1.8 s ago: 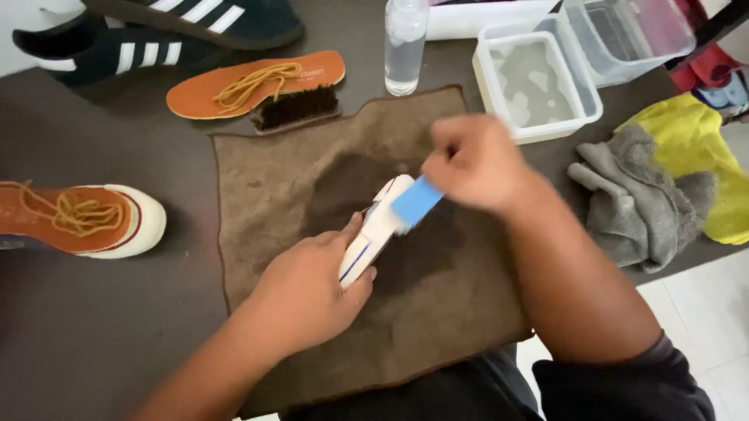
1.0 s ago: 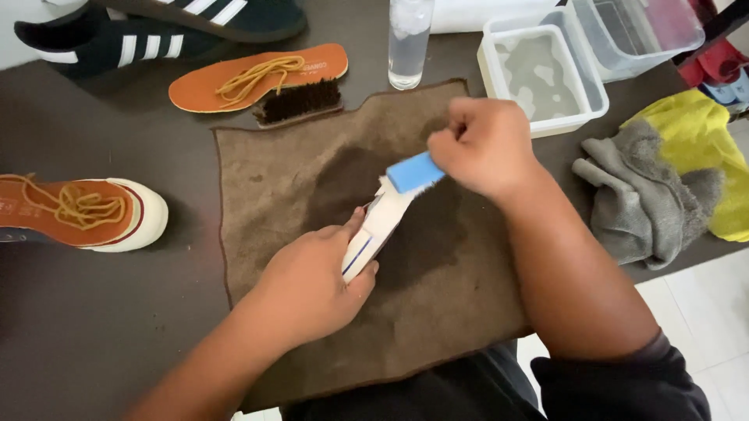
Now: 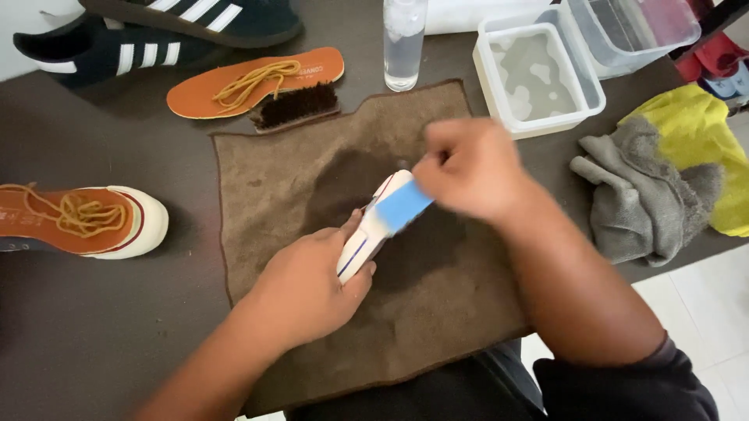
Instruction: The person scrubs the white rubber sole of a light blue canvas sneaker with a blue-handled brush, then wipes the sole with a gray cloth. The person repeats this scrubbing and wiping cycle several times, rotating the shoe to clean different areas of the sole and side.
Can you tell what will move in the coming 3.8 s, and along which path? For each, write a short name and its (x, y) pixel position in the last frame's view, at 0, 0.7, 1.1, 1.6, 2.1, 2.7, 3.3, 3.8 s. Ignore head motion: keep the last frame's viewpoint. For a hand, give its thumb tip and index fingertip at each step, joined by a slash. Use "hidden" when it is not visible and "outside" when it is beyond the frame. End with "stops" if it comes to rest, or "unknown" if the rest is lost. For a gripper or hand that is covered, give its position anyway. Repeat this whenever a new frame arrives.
blue and red scrub brush: (419, 194) (404, 207) (409, 214) (427, 165) (394, 203) (425, 168) (396, 210) (422, 161)
right hand: (431, 159)/(453, 172) (414, 173)/(436, 172) (424, 177)/(440, 180) (436, 138)/(462, 141) (408, 168)/(428, 168) (433, 139)/(456, 140) (403, 173)/(430, 170) (431, 130)/(455, 134)

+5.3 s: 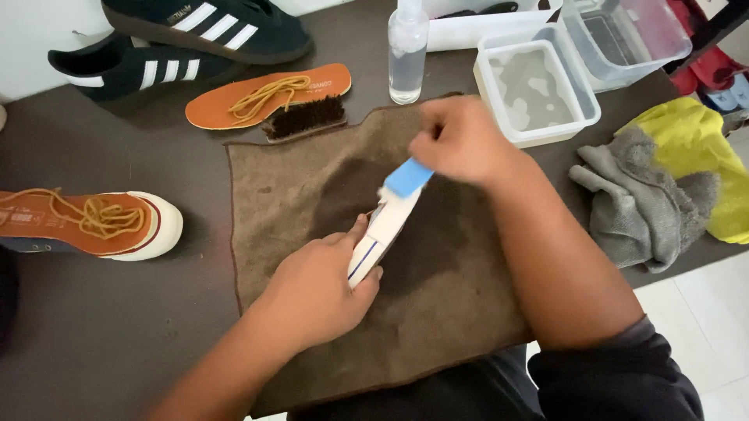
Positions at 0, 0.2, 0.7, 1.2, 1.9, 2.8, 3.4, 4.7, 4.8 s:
canvas sneaker with white rubber sole: (374, 241) (358, 263) (374, 240) (376, 243) (376, 243) (373, 240) (362, 238) (365, 246) (366, 249)
blue and red scrub brush: (420, 170) (386, 228) (423, 180) (423, 183) (435, 186) (435, 196) (427, 185) stops
gray cloth: (642, 201) (642, 201) (642, 201) (642, 201) (642, 201) (642, 201) (642, 201) (386, 179) (382, 185)
left hand: (374, 271)/(362, 214) (376, 272)/(364, 223) (375, 271)/(362, 214) (376, 275)/(363, 217) (375, 275)/(359, 225) (369, 275)/(352, 219) (364, 276)/(361, 222) (363, 273)/(346, 222) (364, 272)/(346, 224)
right hand: (425, 141)/(448, 141) (382, 183)/(404, 194) (430, 148)/(449, 152) (433, 151)/(454, 153) (425, 143)/(439, 167) (443, 222)/(439, 206) (508, 214)/(513, 187) (391, 180)/(399, 151) (386, 191)/(390, 165)

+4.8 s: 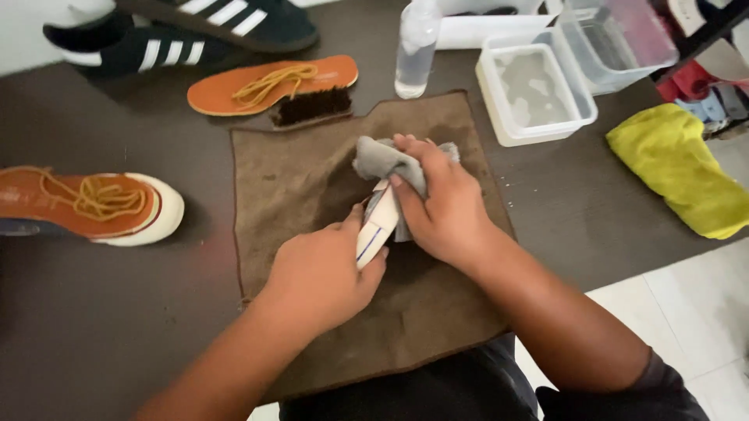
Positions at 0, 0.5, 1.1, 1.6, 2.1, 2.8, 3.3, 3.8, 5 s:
canvas sneaker with white rubber sole: (377, 233) (375, 246) (391, 198) (377, 223) (368, 242) (370, 224) (375, 223) (365, 254) (376, 218)
gray cloth: (396, 170) (396, 201) (389, 255) (492, 149) (393, 194) (444, 200) (418, 168) (391, 197) (655, 172)
left hand: (376, 255)/(356, 209) (380, 260)/(357, 236) (372, 258)/(361, 258) (372, 257)/(351, 208) (376, 257)/(356, 231) (374, 253)/(352, 215) (371, 252)/(352, 208) (368, 259)/(353, 240) (384, 247)/(365, 199)
right hand: (399, 176)/(405, 150) (383, 236)/(391, 217) (400, 299)/(395, 269) (518, 134)/(521, 135) (383, 241)/(390, 223) (489, 177)/(476, 157) (404, 192)/(399, 164) (384, 262)/(371, 235) (643, 172)/(659, 151)

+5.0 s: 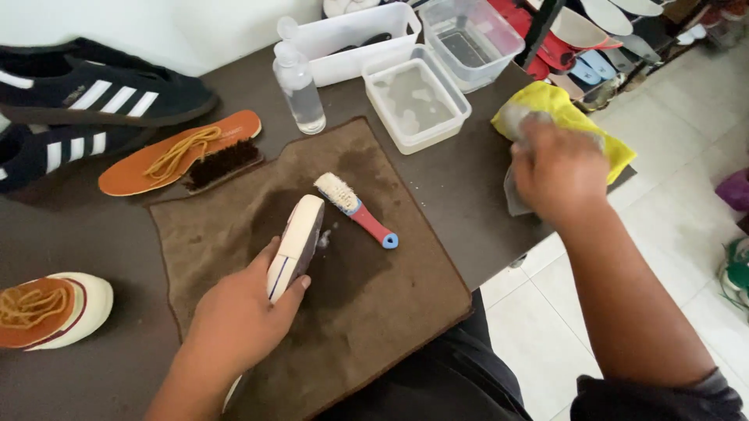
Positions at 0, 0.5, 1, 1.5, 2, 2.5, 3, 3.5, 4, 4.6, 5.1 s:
canvas sneaker with white rubber sole: (291, 255) (292, 253) (288, 256) (294, 255) (293, 256) (297, 259) (297, 260) (295, 263) (301, 260) (297, 258) (288, 271)
blue and red scrub brush: (357, 212) (357, 212) (356, 209) (333, 169) (323, 193) (324, 184) (313, 196) (310, 224) (309, 193) (326, 185) (301, 220)
gray cloth: (532, 146) (533, 162) stops
right hand: (521, 149)/(528, 128) (429, 187)/(440, 162) (369, 228)/(371, 206) (359, 172)/(345, 167) (312, 176)/(325, 179) (316, 163)/(331, 160) (306, 167)/(315, 169) (295, 192)/(310, 194) (311, 163)/(325, 165) (323, 162)/(340, 166) (298, 190)/(312, 193)

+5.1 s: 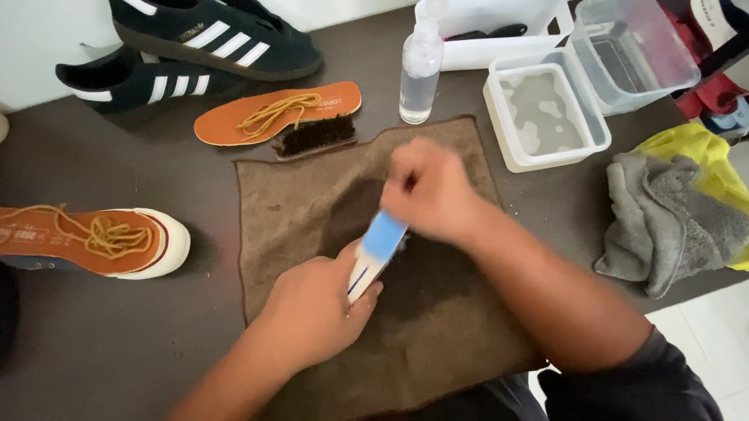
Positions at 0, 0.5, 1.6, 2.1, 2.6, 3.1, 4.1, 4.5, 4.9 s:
canvas sneaker with white rubber sole: (366, 269) (371, 256) stops
blue and red scrub brush: (392, 220) (422, 196) (422, 190) (396, 207) (413, 215) (424, 179) (423, 207) (418, 206) (433, 190)
right hand: (395, 185)/(411, 193) (425, 169)/(440, 177) (425, 165)/(448, 169) (404, 177)/(420, 182) (415, 184)/(436, 189) (431, 152)/(450, 159) (423, 177)/(437, 185) (419, 173)/(437, 181) (435, 161)/(461, 166)

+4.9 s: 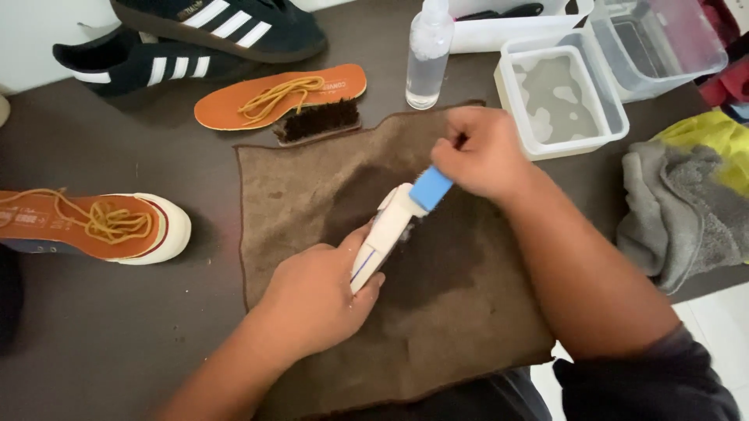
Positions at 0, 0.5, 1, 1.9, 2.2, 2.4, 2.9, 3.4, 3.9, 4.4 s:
blue and red scrub brush: (441, 175) (402, 205) (426, 194) (399, 199) (421, 171) (421, 201) (447, 192) (471, 166) (442, 206) (450, 208)
gray cloth: (680, 213) (680, 213) (680, 213) (680, 213) (680, 213) (680, 213) (680, 213) (680, 213) (680, 213) (669, 185)
left hand: (377, 280)/(374, 222) (377, 282)/(369, 236) (376, 281)/(373, 226) (378, 281)/(360, 256) (376, 280)/(373, 227) stops
right hand: (444, 145)/(471, 151) (406, 169)/(425, 177) (429, 163)/(451, 167) (404, 167)/(419, 175) (429, 144)/(452, 147) (419, 170)/(443, 172) (440, 152)/(467, 168) (475, 180)/(474, 166) (440, 248)/(443, 210) (621, 211)/(672, 164)

